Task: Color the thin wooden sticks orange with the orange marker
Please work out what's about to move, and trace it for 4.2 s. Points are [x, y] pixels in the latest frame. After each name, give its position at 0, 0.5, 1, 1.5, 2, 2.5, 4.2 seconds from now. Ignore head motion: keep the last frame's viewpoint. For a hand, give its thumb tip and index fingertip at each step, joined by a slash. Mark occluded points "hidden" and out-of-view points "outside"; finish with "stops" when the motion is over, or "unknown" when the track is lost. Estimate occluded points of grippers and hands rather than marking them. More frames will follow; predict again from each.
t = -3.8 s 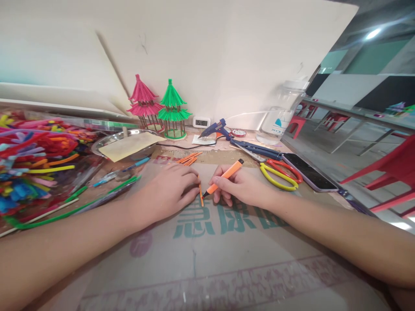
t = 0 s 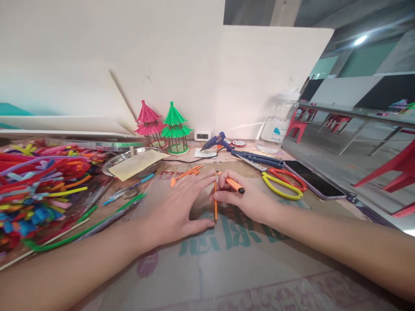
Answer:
orange marker: [232, 183] [229, 187] [239, 172] [252, 154] [230, 152] [229, 152] [286, 166]
thin orange wooden stick: [216, 203] [214, 205] [192, 176] hidden hidden hidden hidden
left hand: [212, 220]/[218, 180] [213, 222]/[219, 180] [191, 198]/[202, 190] [202, 212]/[209, 203] [203, 213]/[210, 203] [205, 212]/[209, 207] unknown
right hand: [211, 196]/[224, 190] [209, 199]/[220, 192] [222, 171]/[231, 174] [254, 164]/[248, 159] [233, 157]/[225, 154] [231, 158]/[224, 154] [272, 174]/[276, 169]

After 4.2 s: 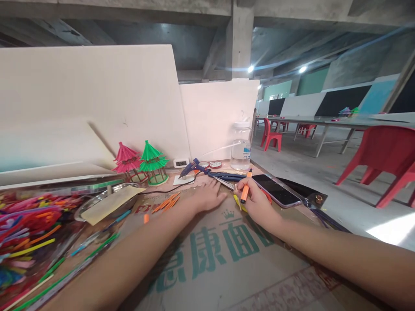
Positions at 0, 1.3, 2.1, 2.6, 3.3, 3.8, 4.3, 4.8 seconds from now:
orange marker: [246, 187] [245, 189] [202, 215] [206, 217] [212, 207] stops
right hand: [237, 196]/[239, 191] [235, 194]/[240, 190] [190, 229]/[198, 222] [192, 221]/[196, 223] [199, 210]/[206, 213] [198, 213]/[205, 214] [198, 210]/[205, 212] [199, 214]/[206, 215]

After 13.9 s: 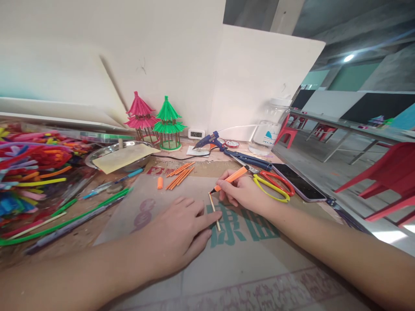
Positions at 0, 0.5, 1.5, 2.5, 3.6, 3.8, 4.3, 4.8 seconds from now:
right hand: [216, 182]/[220, 187] [216, 180]/[221, 185] [216, 182]/[221, 186] [216, 186]/[221, 189] [217, 187]/[222, 189] stops

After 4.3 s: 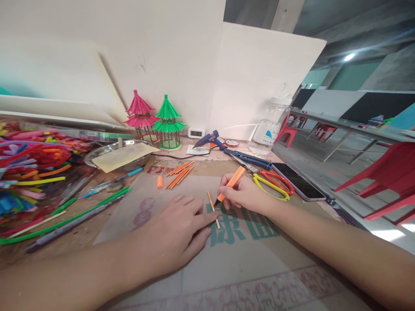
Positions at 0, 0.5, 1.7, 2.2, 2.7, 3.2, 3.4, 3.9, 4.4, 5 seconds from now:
right hand: [216, 191]/[222, 192] [216, 189]/[221, 191] [215, 181]/[221, 184] [217, 184]/[221, 187] [217, 182]/[221, 185] [217, 187]/[222, 190] [218, 189]/[223, 191] [218, 190]/[223, 191] [216, 180]/[221, 184] [217, 185]/[222, 188]

